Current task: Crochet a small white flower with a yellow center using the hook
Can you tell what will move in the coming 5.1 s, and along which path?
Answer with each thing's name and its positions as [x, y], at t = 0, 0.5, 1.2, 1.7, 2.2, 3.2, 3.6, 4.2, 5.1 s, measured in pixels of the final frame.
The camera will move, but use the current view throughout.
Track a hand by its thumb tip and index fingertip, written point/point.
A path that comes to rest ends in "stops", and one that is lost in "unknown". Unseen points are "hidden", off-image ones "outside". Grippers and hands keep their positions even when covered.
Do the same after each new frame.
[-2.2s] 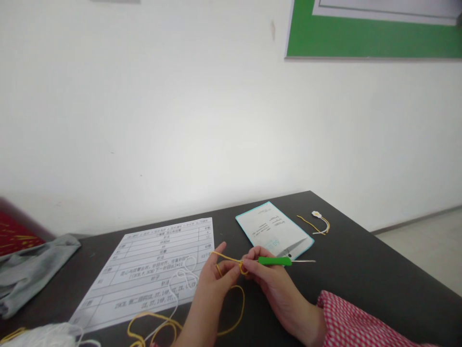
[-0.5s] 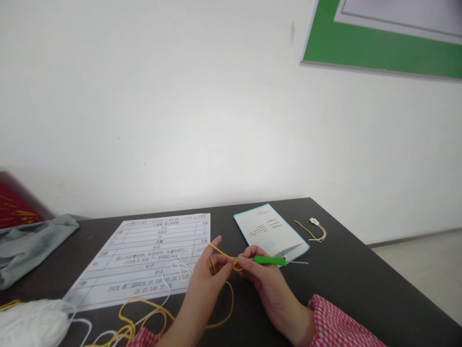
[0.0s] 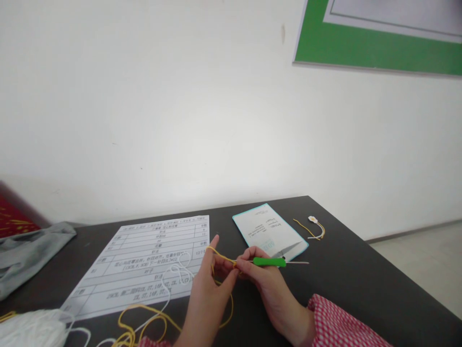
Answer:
green-handled crochet hook: [270, 262] [268, 260] [271, 260] [271, 260] [276, 270] [271, 295] [282, 267] [258, 244] [241, 250]
yellow yarn crochet piece: [235, 264] [233, 268] [233, 273] [238, 268] [238, 267] [229, 272] [229, 264] [229, 263] [234, 270]
left hand: [237, 265]/[217, 236] [234, 267]/[222, 240] [228, 273]/[234, 250] [238, 261]/[224, 238] [242, 264]/[231, 244] [237, 281]/[235, 248] [236, 267]/[227, 240] [235, 264]/[226, 236] [242, 273]/[230, 237]
right hand: [238, 261]/[244, 262] [234, 266]/[242, 265] [237, 269]/[244, 267] [241, 255]/[243, 266] [250, 251]/[244, 273] [241, 277]/[241, 294] [264, 249]/[253, 280] [244, 245]/[246, 256] [235, 272]/[235, 273]

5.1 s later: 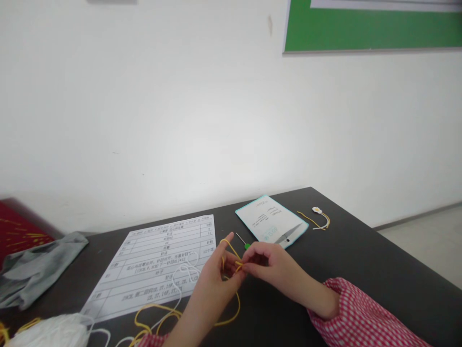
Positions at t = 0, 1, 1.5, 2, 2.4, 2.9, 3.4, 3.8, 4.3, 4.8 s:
yellow yarn crochet piece: [240, 265] [241, 260] [240, 261] [245, 259] [243, 261] [244, 265] [247, 269] [242, 268] stops
left hand: [248, 268]/[235, 234] [242, 259]/[236, 241] [234, 256]/[231, 242] [243, 255]/[234, 245] [248, 261]/[237, 245] [251, 266]/[244, 246] [252, 269]/[249, 250] [252, 269]/[248, 249] [255, 274]/[252, 262] [250, 270]/[246, 252]
right hand: [242, 267]/[242, 268] [239, 257]/[245, 262] [241, 254]/[247, 260] [243, 250]/[247, 255] [242, 253]/[248, 258] [244, 252]/[249, 259] [247, 250]/[250, 257] [245, 253]/[250, 259] [247, 251]/[254, 253] [251, 240]/[258, 246]

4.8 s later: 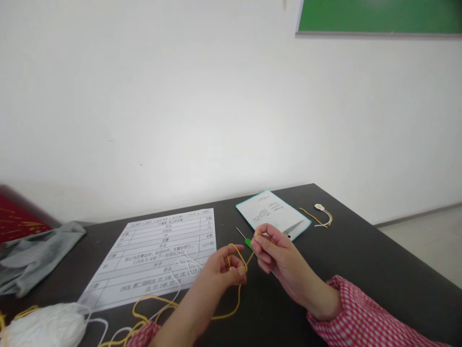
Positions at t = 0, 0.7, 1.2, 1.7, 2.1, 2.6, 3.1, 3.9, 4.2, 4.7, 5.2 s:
green-handled crochet hook: [249, 243] [249, 243] [249, 243] [249, 243] [249, 243] [249, 243] [249, 243] [249, 243] [249, 250] [250, 253] [272, 154]
yellow yarn crochet piece: [245, 268] [234, 211] [231, 224] [226, 222] [226, 215] [238, 249] [235, 257] [186, 189] [198, 190] [214, 197] [206, 196]
left hand: [251, 267]/[246, 248] [231, 206]/[209, 164] [233, 217]/[237, 193] [224, 222]/[208, 179] [241, 221]/[230, 185] [241, 242]/[247, 204] [240, 254]/[241, 207] [181, 192]/[175, 179] [198, 195]/[192, 183] [208, 201]/[203, 184] [202, 199]/[201, 186]
right hand: [254, 236]/[261, 242] [254, 159]/[272, 161] [270, 161]/[283, 179] [266, 156]/[268, 173] [265, 161]/[265, 179] [258, 177]/[289, 217] [259, 169]/[282, 206] [247, 239]/[250, 244] [260, 251]/[248, 247] [247, 250]/[250, 249] [287, 152]/[277, 155]

